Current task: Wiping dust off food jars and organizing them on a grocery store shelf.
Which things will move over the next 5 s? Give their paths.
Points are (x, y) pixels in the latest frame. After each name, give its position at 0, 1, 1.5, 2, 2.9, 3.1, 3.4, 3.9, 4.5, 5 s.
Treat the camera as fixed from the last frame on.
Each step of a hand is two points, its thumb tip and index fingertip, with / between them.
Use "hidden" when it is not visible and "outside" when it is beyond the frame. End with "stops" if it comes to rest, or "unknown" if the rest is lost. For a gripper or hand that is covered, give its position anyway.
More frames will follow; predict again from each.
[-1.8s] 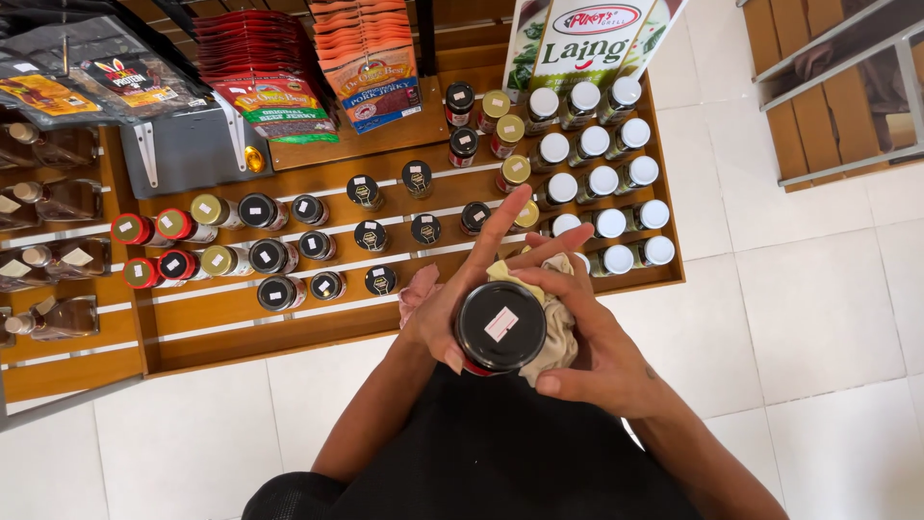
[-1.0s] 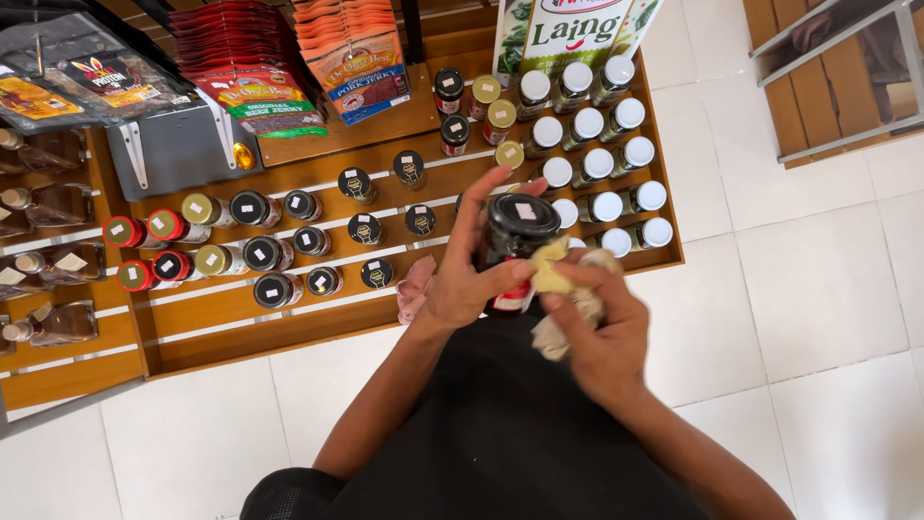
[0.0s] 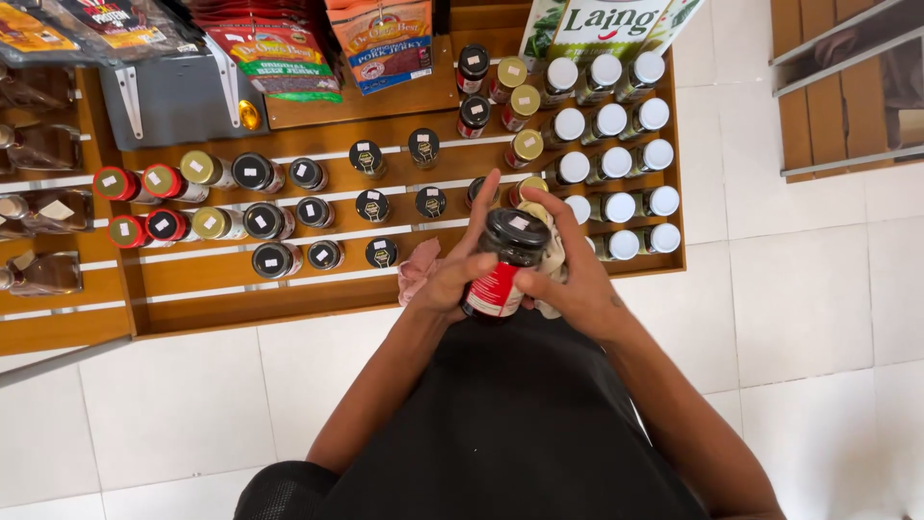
black-lidded jar with red label: (505, 260) (562, 229) (548, 211) (535, 205) (557, 221) (554, 222) (553, 235) (523, 187) (474, 138) (476, 145)
beige and yellow cloth: (547, 253) (597, 198) (587, 196) (572, 181) (602, 211) (603, 218) (590, 219) (554, 167) (484, 114) (482, 129)
left hand: (487, 258)/(493, 174) (544, 199)/(547, 186) (512, 193)/(524, 192) (499, 191)/(515, 193) (531, 219)/(530, 202) (530, 221)/(530, 208) (525, 235)/(531, 229) (472, 214)/(503, 216) (471, 192)/(478, 199) (467, 187)/(477, 193)
right hand: (524, 275)/(519, 197) (566, 244)/(575, 167) (546, 228)/(556, 184) (544, 223)/(537, 178) (561, 208)/(554, 193) (568, 204)/(560, 194) (563, 231)/(553, 205) (534, 205)/(534, 166) (486, 160)/(470, 118) (488, 168)/(468, 136)

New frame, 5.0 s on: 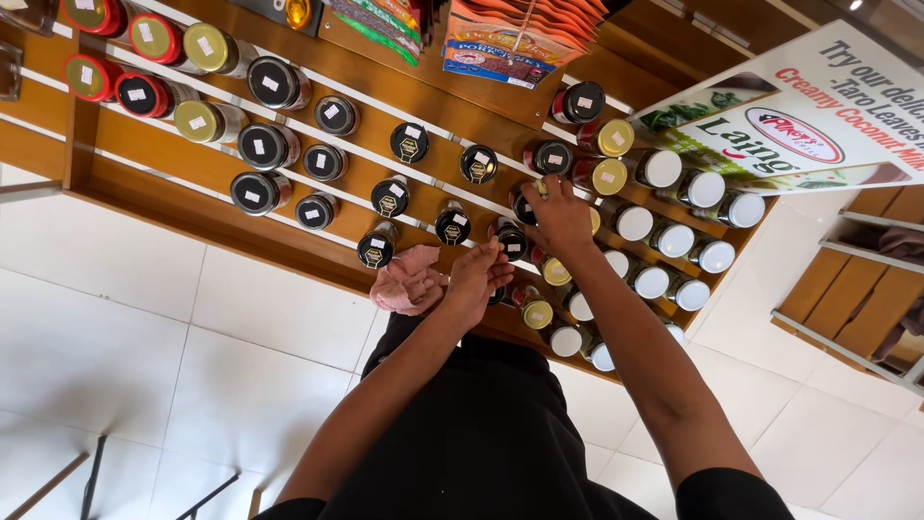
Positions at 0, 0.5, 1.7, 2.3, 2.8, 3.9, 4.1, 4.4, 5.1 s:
black-lidded jar with red label: (547, 157) (547, 157) (547, 154) (572, 239) (589, 333) (530, 329) (501, 328) (492, 338) (492, 369)
beige and yellow cloth: (543, 188) (547, 185) (575, 134) (612, 239) (644, 321) (547, 408) (504, 421) (482, 422) (487, 490)
left hand: (494, 242)/(501, 250) (498, 237)/(500, 251) (502, 251)/(505, 250) (560, 212)/(581, 199) (579, 319)/(607, 252) (504, 323)/(582, 312) (477, 312)/(546, 336) (461, 322)/(519, 351) (471, 391)/(486, 333)
right hand: (525, 229)/(524, 189) (533, 228)/(529, 183) (544, 175)/(557, 132) (583, 273)/(594, 217) (598, 295)/(610, 267) (500, 425)/(567, 402) (464, 442)/(521, 419) (432, 444)/(491, 422) (465, 489)/(496, 479)

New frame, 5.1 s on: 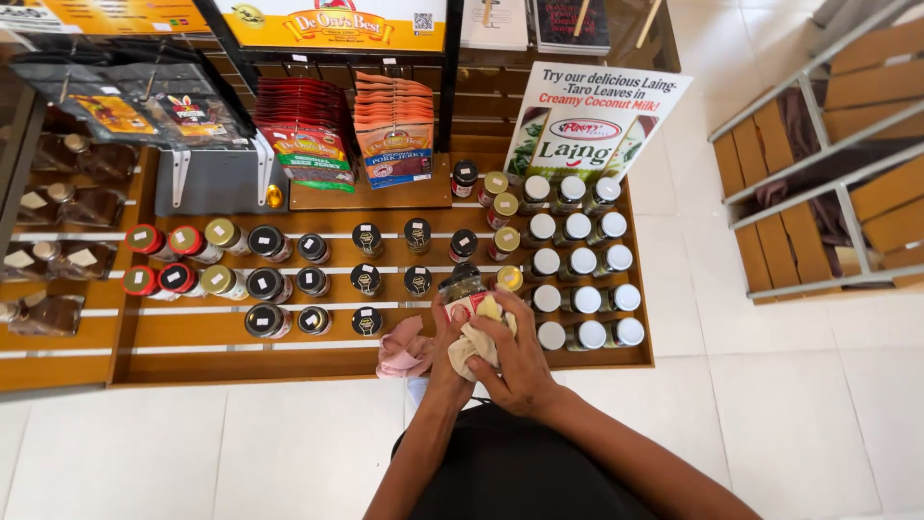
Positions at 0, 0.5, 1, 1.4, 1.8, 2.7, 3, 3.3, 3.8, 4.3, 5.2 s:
black-lidded jar with red label: (466, 306) (501, 345) (507, 390) (528, 379) (536, 345) (464, 314) (460, 339) (452, 370) (429, 341) (479, 266) (497, 264)
beige and yellow cloth: (479, 339) (513, 336) (545, 398) (566, 427) (558, 334) (469, 305) (461, 312) (448, 345) (423, 302) (482, 234) (500, 210)
left hand: (450, 307)/(451, 284) (477, 340)/(468, 313) (491, 395)/(497, 364) (489, 392)/(521, 351) (500, 311)/(532, 282) (440, 275)/(487, 276) (448, 286)/(477, 278) (437, 316)/(479, 322) (398, 288)/(440, 281) (454, 222)/(474, 213) (481, 224)/(488, 217)
right hand: (470, 357)/(476, 318) (503, 328)/(486, 275) (554, 405)/(525, 389) (577, 443)/(556, 429) (563, 303)/(538, 275) (481, 271)/(490, 221) (482, 276)/(477, 245) (461, 311)/(452, 299) (439, 265)/(411, 267) (476, 235)/(479, 216) (514, 187)/(489, 191)

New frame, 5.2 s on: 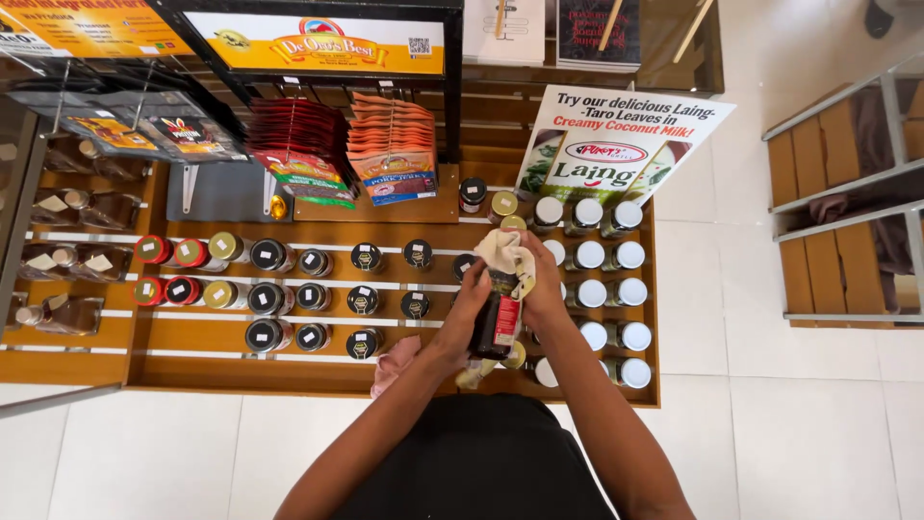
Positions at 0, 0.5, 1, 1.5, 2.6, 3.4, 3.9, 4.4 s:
black-lidded jar with red label: (497, 315) (428, 285) (462, 327) (455, 330) (476, 273) (454, 239) (448, 244) (460, 232)
beige and yellow cloth: (505, 256) (436, 298) (464, 295) (469, 296) (487, 244) (461, 243) (448, 246) (439, 211)
left hand: (482, 275)/(493, 261) (394, 252)/(457, 259) (435, 285)/(479, 285) (454, 307)/(442, 267) (497, 301)/(468, 262) (481, 310)/(449, 281) (461, 331)/(444, 310) (459, 338)/(445, 319)
right hand: (522, 234)/(496, 233) (441, 328)/(447, 284) (461, 274)/(451, 263) (459, 320)/(465, 288) (487, 267)/(477, 232) (464, 258)/(451, 225) (459, 259)/(443, 234) (445, 217)/(442, 206)

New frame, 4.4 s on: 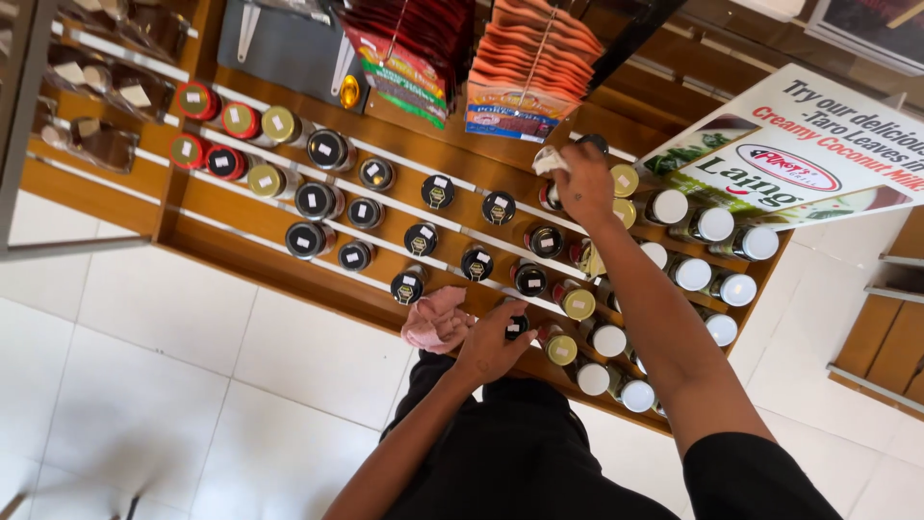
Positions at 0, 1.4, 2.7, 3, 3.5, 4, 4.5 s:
black-lidded jar with red label: (589, 149) (600, 149) (616, 313) (642, 348) (521, 373) (618, 463) outside
beige and yellow cloth: (552, 163) (598, 197) (658, 344) (688, 375) (505, 451) outside outside
left hand: (532, 335)/(521, 303) (527, 341)/(517, 313) (651, 423)/(649, 291) (663, 467)/(680, 306) (496, 365)/(533, 364) (604, 489)/(664, 461) outside/(726, 519)
right hand: (555, 173)/(558, 158) (601, 179)/(597, 132) (656, 377)/(659, 311) (705, 385)/(726, 339) (514, 488)/(500, 464) outside/(712, 508) outside

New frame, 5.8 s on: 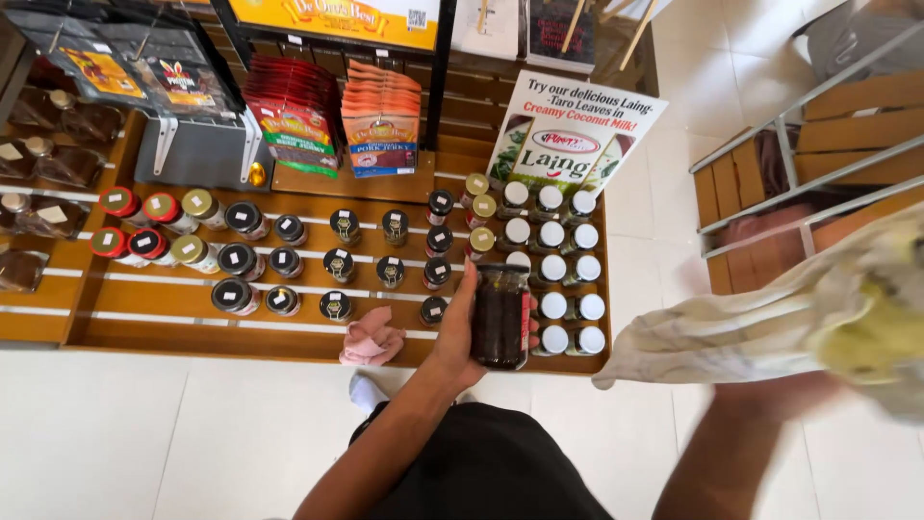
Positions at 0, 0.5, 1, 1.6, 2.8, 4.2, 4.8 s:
black-lidded jar with red label: (501, 315) (481, 306) (513, 311) (481, 308) (485, 321) (520, 358) (562, 393)
beige and yellow cloth: (780, 321) (681, 326) (564, 370) (533, 313) (523, 283) (543, 304) (561, 337)
left hand: (462, 261)/(525, 284) (448, 255)/(503, 279) (489, 260)/(531, 284) (462, 275)/(487, 282) (474, 290)/(494, 271) (540, 365)/(517, 266) (591, 410)/(596, 339)
right hand: (654, 324)/(645, 308) (687, 355)/(685, 341) (833, 318)/(812, 281) (500, 265)/(495, 247) (518, 329)/(524, 279) (554, 347)/(552, 317) (576, 340)/(574, 334)

